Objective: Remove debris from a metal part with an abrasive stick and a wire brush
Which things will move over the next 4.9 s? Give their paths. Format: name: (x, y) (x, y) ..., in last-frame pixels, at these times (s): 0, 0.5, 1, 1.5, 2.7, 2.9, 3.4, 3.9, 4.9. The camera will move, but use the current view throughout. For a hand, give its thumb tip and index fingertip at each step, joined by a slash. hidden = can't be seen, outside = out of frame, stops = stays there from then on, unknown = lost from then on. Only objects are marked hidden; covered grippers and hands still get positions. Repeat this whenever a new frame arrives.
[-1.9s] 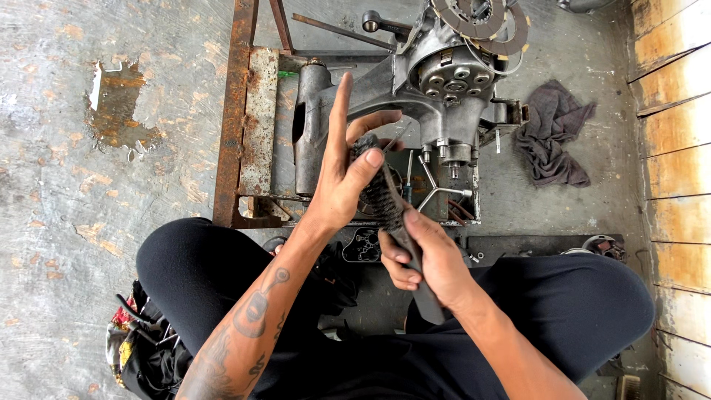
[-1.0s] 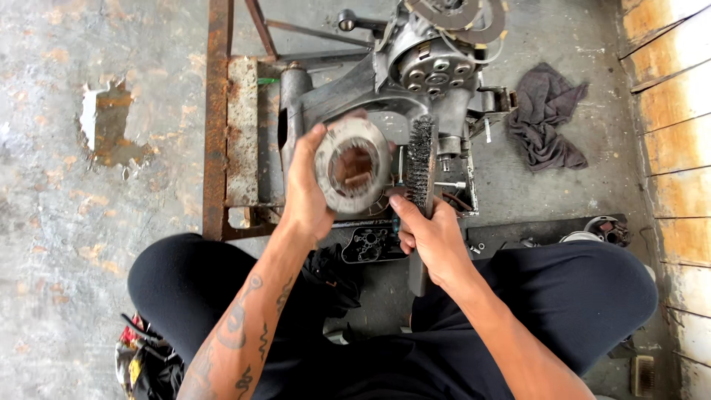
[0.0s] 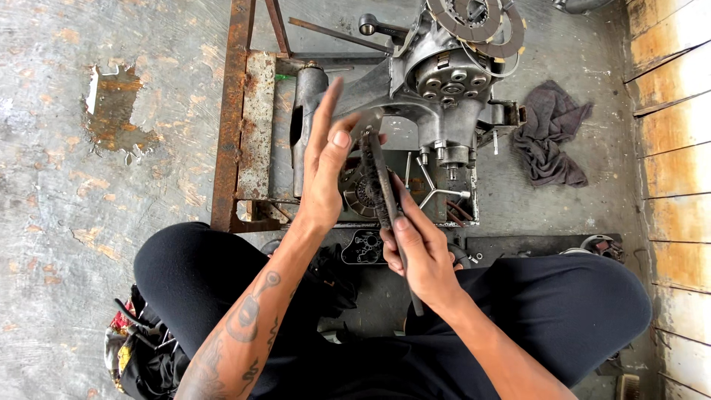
toothed metal clutch plate: (362, 129) (375, 145) (358, 135) (381, 180) (375, 147) (367, 145) (386, 191) (389, 200) (381, 145)
black-handled wire brush: (390, 211) (388, 227) (383, 200) (442, 203) (381, 210) (385, 202) (431, 193) (424, 182) (407, 228)
left hand: (343, 136)/(344, 85) (359, 149)/(341, 80) (347, 119)/(335, 94) (362, 133)/(378, 126) (365, 142)/(341, 90) (361, 130)/(344, 95) (391, 138)/(404, 152) (401, 147)/(408, 160) (372, 141)/(372, 99)
right hand: (400, 222)/(395, 180) (395, 224)/(371, 190) (388, 218)/(385, 179) (406, 200)/(417, 217) (384, 227)/(380, 186) (384, 217)/(380, 179) (413, 207)/(426, 183) (402, 195)/(424, 178) (411, 210)/(386, 184)

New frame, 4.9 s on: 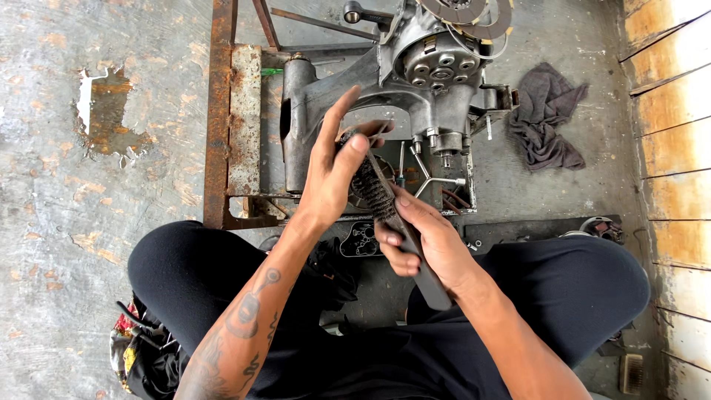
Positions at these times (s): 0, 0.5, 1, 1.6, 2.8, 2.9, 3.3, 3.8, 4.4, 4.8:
toothed metal clutch plate: (367, 133) (349, 131) (383, 187) (378, 175) (341, 151) (342, 153) (379, 189) (372, 168) (369, 136) (354, 132)
black-handled wire brush: (398, 217) (373, 190) (422, 167) (420, 164) (398, 188) (413, 180) (415, 170) (410, 161) (390, 222) (376, 189)
left hand: (355, 128)/(356, 87) (333, 108)/(332, 99) (378, 141)/(395, 147) (375, 137)/(396, 141) (330, 109)/(347, 120) (327, 112)/(348, 123) (395, 148)/(393, 153) (368, 132)/(400, 141) (359, 128)/(356, 91) (347, 115)/(344, 103)
right hand: (401, 198)/(376, 173) (379, 206)/(373, 167) (398, 189)/(423, 163) (396, 183)/(430, 157) (391, 207)/(403, 166) (393, 207)/(414, 170) (397, 185)/(419, 176) (391, 183)/(421, 155) (391, 197)/(367, 174) (377, 202)/(372, 165)

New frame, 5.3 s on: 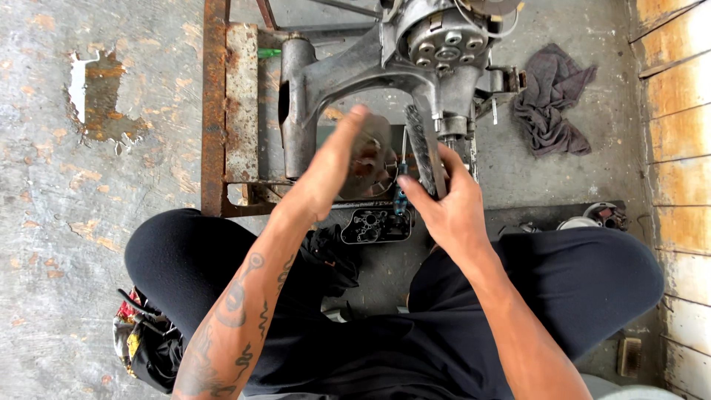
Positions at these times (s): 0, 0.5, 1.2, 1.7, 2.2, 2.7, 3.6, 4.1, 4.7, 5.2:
toothed metal clutch plate: (366, 156) (393, 172) (360, 111) (357, 128) (364, 148) (388, 175) (363, 109) (364, 117) (356, 145) (393, 183)
black-handled wire brush: (425, 161) (428, 148) (388, 195) (379, 181) (430, 162) (422, 150) (389, 197) (382, 176) (425, 148) (423, 149)
left hand: (348, 105)/(368, 122) (389, 121)/(412, 138) (352, 103)/(353, 85) (344, 94)/(343, 98) (343, 91)/(369, 110) (401, 118)/(409, 136) (341, 97)/(357, 73) (363, 106)/(340, 80) (338, 97)/(353, 112) (414, 128)/(406, 134)
right hand: (401, 182)/(422, 150) (407, 166)/(417, 171) (388, 192)/(381, 156) (375, 191)/(368, 154) (403, 181)/(431, 143) (402, 169)/(416, 170) (396, 186)/(376, 162) (375, 188)/(374, 151) (401, 172)/(426, 143) (401, 169)/(412, 167)

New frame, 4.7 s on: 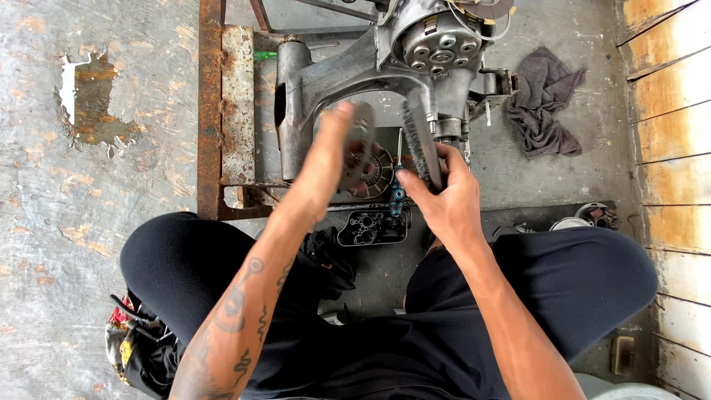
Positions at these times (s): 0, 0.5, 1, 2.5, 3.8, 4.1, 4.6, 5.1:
toothed metal clutch plate: (355, 147) (392, 185) (366, 148) (351, 130) (361, 149) (357, 135) (346, 133) (340, 128)
black-handled wire brush: (423, 150) (420, 150) (401, 153) (395, 171) (391, 149) (365, 167) (357, 186) (404, 144)
left hand: (338, 99)/(351, 114) (413, 129)/(404, 136) (360, 102)/(371, 113) (367, 112)/(371, 117) (313, 106)/(351, 106) (292, 100)/(368, 90) (283, 92)/(359, 91) (266, 96)/(349, 75)
right hand: (399, 173)/(424, 145) (399, 170)/(410, 169) (399, 172)/(408, 157) (397, 183)/(409, 172) (392, 189)/(401, 146) (381, 198)/(385, 152) (371, 217)/(372, 171) (399, 180)/(407, 137)

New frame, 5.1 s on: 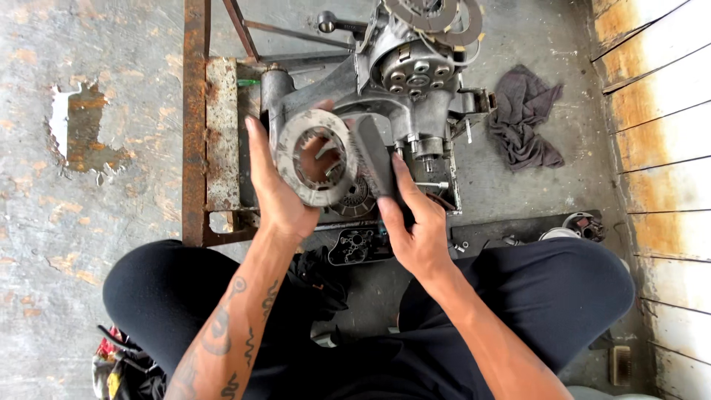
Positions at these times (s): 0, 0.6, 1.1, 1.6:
toothed metal clutch plate: (317, 157) (330, 167) (345, 167) (341, 173)
black-handled wire brush: (380, 169) (336, 190) (334, 199) (371, 158)
left hand: (242, 129)/(325, 106) (267, 127)/(335, 135) (271, 140)/(348, 113) (263, 132)/(349, 118)
right hand: (377, 204)/(383, 162) (345, 229)/(349, 187) (354, 221)/(366, 180) (363, 207)/(372, 165)

